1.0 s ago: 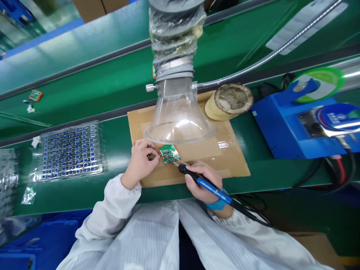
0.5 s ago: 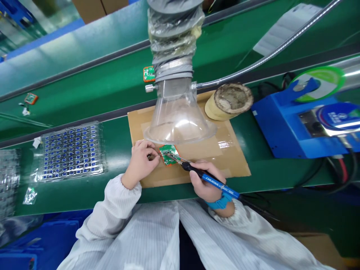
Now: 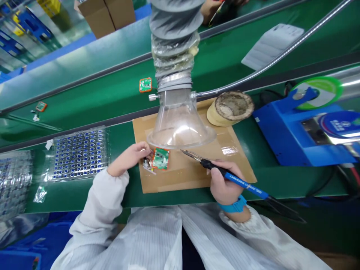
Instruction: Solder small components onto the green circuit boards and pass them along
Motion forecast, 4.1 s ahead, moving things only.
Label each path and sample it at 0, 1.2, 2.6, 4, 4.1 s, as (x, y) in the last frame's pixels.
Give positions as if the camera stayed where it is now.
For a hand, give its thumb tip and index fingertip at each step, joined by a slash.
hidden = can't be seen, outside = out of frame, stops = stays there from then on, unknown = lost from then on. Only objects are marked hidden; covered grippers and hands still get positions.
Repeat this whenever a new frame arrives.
blue soldering iron: (229, 176) (213, 181) (194, 173) (207, 185) (206, 185)
green circuit board with orange rim: (161, 158) (27, 120) stops
green circuit board with orange rim: (146, 85) (146, 85) (169, 158) (172, 158) (172, 158)
left hand: (153, 152)/(149, 154) (140, 164)/(149, 161) (174, 172)/(173, 172) (161, 159)/(162, 163) (161, 159)/(162, 163)
right hand: (208, 168)/(208, 165) (193, 171)/(196, 162) (173, 167)/(179, 159) (186, 174)/(186, 171) (185, 174)/(185, 170)

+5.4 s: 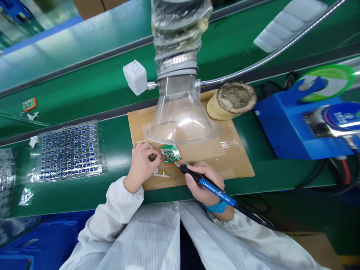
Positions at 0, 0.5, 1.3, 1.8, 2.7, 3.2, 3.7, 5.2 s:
blue soldering iron: (208, 185) (223, 174) (211, 183) (218, 178) (218, 177) (216, 177) (206, 168) (189, 168)
small blue wired component: (152, 157) (151, 160) (153, 158) (154, 161) (88, 92) stops
small blue wired component: hidden hidden hidden hidden hidden (82, 149) (137, 148) (158, 163)
left hand: (159, 155)/(159, 160) (157, 159)/(157, 160) (158, 155)/(158, 160) (157, 158)/(156, 161) (88, 147)/(96, 161) (82, 151)/(85, 153) (134, 154)/(129, 151) (170, 168)/(171, 170)
right hand: (186, 173)/(186, 170) (201, 166)/(202, 161) (189, 172)/(190, 169) (196, 168)/(196, 164) (197, 170)/(198, 167) (194, 169)/(196, 166) (188, 159)/(190, 151) (172, 168)/(174, 155)

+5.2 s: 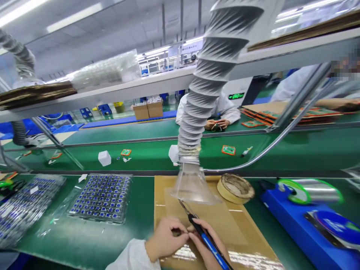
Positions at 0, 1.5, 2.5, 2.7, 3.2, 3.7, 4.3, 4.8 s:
blue soldering iron: (207, 240) (203, 241) (206, 244) (224, 247) (225, 249) (226, 251) (230, 257) (215, 246)
green circuit board with orange rim: (228, 150) hidden hidden hidden hidden (167, 171) (190, 212) (189, 219)
small blue wired component: (176, 232) (179, 225) (173, 226) (195, 236) (195, 236) (195, 236) hidden hidden
left hand: (188, 236)/(189, 239) (184, 234)/(184, 239) (178, 228)/(181, 231) (164, 212)/(166, 215) unknown
right hand: (190, 232)/(192, 222) (187, 230)/(190, 221) (191, 228)/(192, 220) (206, 230)/(205, 223) unknown

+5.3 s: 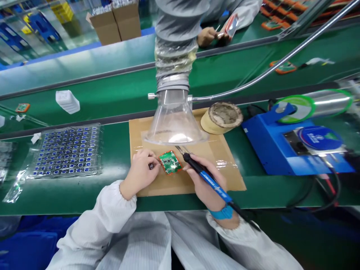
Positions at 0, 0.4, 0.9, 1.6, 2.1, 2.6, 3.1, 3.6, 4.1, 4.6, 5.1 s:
blue soldering iron: (208, 178) (210, 185) (208, 188) (218, 190) (222, 189) (220, 186) (213, 186) (207, 185) (204, 183) (194, 184) (194, 183)
green circuit board with orange rim: (170, 162) (6, 73) stops
small blue wired component: (151, 166) (152, 164) (152, 164) (152, 163) (154, 166) (109, 139) (45, 101) stops
small blue wired component: hidden hidden hidden hidden hidden hidden hidden (92, 151) (171, 171) (159, 168) (159, 169)
left hand: (157, 164)/(158, 170) (158, 164)/(158, 170) (157, 165)/(158, 170) (157, 165)/(158, 170) (158, 169)/(157, 172) (107, 113)/(108, 114) (78, 147)/(83, 146) (83, 155)/(86, 158) (174, 177)/(169, 176) (174, 175)/(173, 176) (173, 174)/(173, 177)
right hand: (185, 168)/(188, 158) (188, 177)/(189, 174) (187, 177)/(187, 177) (193, 180)/(194, 176) (198, 178)/(199, 174) (200, 176)/(201, 175) (193, 175)/(197, 174) (190, 177)/(196, 177) (186, 172)/(187, 165) (176, 173)/(178, 165) (175, 173)/(178, 164)

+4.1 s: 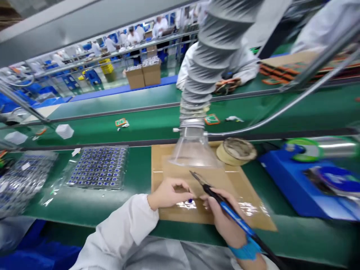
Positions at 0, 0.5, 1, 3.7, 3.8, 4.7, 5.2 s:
blue soldering iron: (228, 211) (218, 210) (218, 210) (223, 211) (223, 211) (215, 207) (208, 203)
green circuit board with orange rim: (211, 119) (211, 119) hidden (158, 124) (160, 127) (185, 183) (185, 185)
small blue wired component: (190, 200) (176, 195) (177, 196) (186, 205) (186, 205) (186, 205) (167, 186)
left hand: (197, 198)/(191, 198) (196, 199)/(195, 201) (195, 197)/(195, 201) (169, 130)/(167, 127) unknown
right hand: (209, 196)/(210, 191) (198, 197)/(200, 189) (198, 197)/(200, 189) (204, 196)/(206, 191) (205, 196)/(206, 190) (193, 194)/(197, 187) (191, 189)/(194, 183)

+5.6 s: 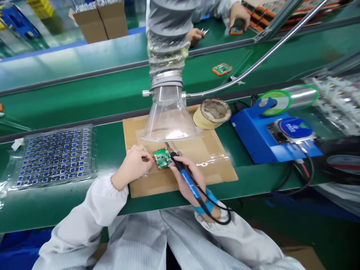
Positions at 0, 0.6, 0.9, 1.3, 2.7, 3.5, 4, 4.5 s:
blue soldering iron: (188, 178) (198, 183) (198, 183) (198, 184) (224, 178) (218, 178) (219, 180) (222, 179)
green circuit board with orange rim: (163, 158) (164, 158) (164, 158) (164, 158) (126, 125) (77, 81) stops
small blue wired component: (145, 159) (145, 160) (145, 159) (145, 159) hidden (74, 91) stops
left hand: (151, 161)/(152, 165) (150, 160)/(151, 165) (150, 160)/(151, 165) (150, 160)/(151, 165) (116, 120)/(113, 121) (79, 154)/(78, 156) (144, 87)/(143, 95) unknown
right hand: (172, 167)/(173, 159) (178, 173)/(178, 171) (179, 173)/(179, 172) (178, 173)/(178, 172) (203, 165)/(205, 164) (198, 167)/(200, 165) (198, 169)/(200, 165) (200, 169)/(202, 166)

